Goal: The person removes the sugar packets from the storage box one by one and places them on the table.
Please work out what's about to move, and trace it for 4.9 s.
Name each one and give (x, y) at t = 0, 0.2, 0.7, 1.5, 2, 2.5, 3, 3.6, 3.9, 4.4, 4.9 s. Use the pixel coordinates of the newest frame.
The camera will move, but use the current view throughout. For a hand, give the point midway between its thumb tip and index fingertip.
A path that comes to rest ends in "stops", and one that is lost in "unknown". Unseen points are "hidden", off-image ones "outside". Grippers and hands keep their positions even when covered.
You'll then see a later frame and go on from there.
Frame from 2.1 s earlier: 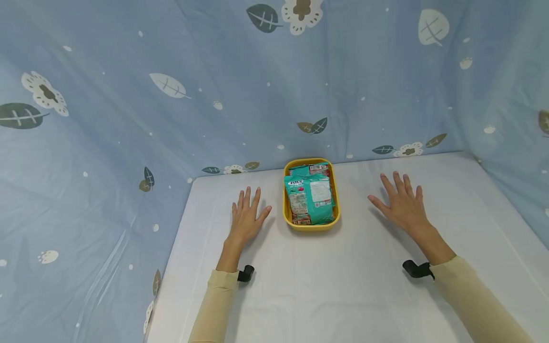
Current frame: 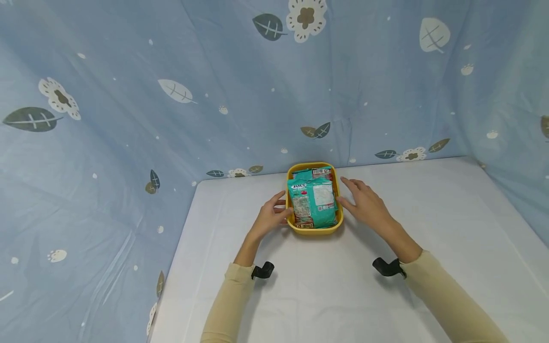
right hand: (340, 189) (338, 188) (329, 187) (326, 188) (320, 192) (315, 193) (311, 197) stops

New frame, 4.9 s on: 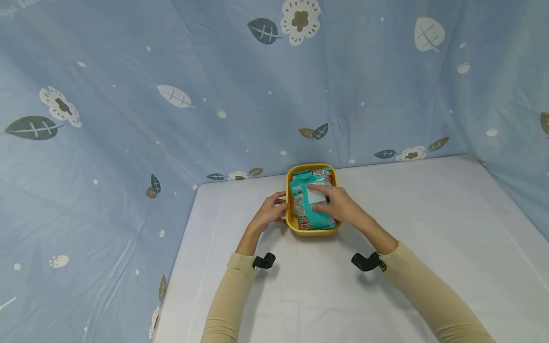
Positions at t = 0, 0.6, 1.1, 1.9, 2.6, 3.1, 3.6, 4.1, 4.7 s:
teal candy packet: (313, 205) (315, 204) (318, 198) (327, 187) (337, 180) (346, 175) (354, 173) (360, 173) (364, 175)
right hand: (308, 198) (310, 195) (313, 190) (324, 179) (337, 170) (347, 165) (356, 162) (363, 162) (369, 164)

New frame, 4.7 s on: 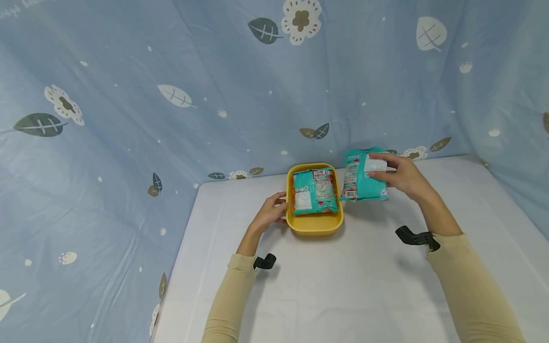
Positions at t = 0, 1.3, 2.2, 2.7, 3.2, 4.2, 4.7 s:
teal candy packet: (365, 175) (362, 188) (361, 193) (360, 194) (362, 196) stops
right hand: (369, 164) (364, 178) (363, 182) (363, 183) (365, 185) (367, 189) (370, 190)

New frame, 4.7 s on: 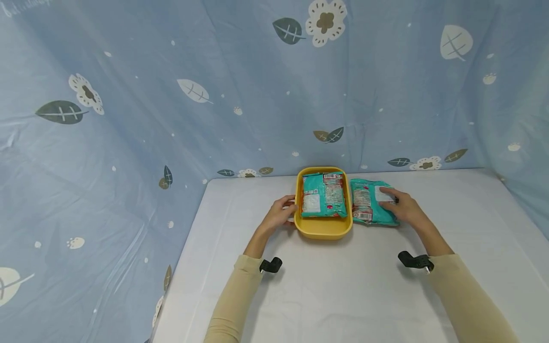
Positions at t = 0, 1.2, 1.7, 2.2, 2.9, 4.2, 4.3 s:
right hand: (381, 196) (385, 199) (382, 197) (374, 196) (360, 193) (343, 192) (342, 192)

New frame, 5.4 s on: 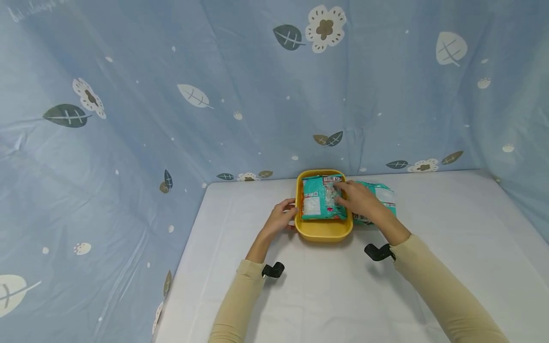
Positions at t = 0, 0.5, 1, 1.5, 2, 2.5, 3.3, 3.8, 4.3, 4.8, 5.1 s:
right hand: (334, 193) (329, 191) (326, 192) (323, 192) (323, 195) (321, 197) (320, 198) (322, 196) stops

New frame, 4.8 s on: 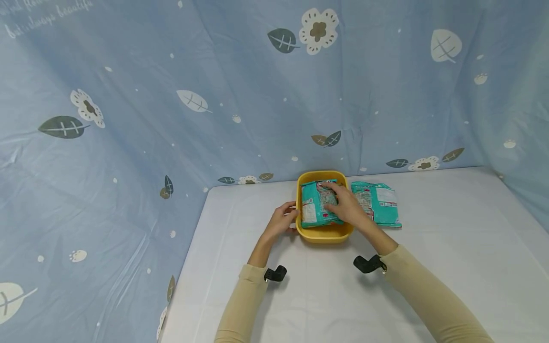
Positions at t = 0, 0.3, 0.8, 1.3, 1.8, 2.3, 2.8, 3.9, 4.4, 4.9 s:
teal candy packet: (323, 204) (323, 204) (322, 204) (323, 203) (324, 203) (325, 202) (327, 201) (334, 197) (338, 193) (344, 189)
right hand: (322, 195) (322, 195) (323, 195) (325, 194) (325, 193) (326, 191) (328, 190) (336, 183) (342, 180) (349, 176)

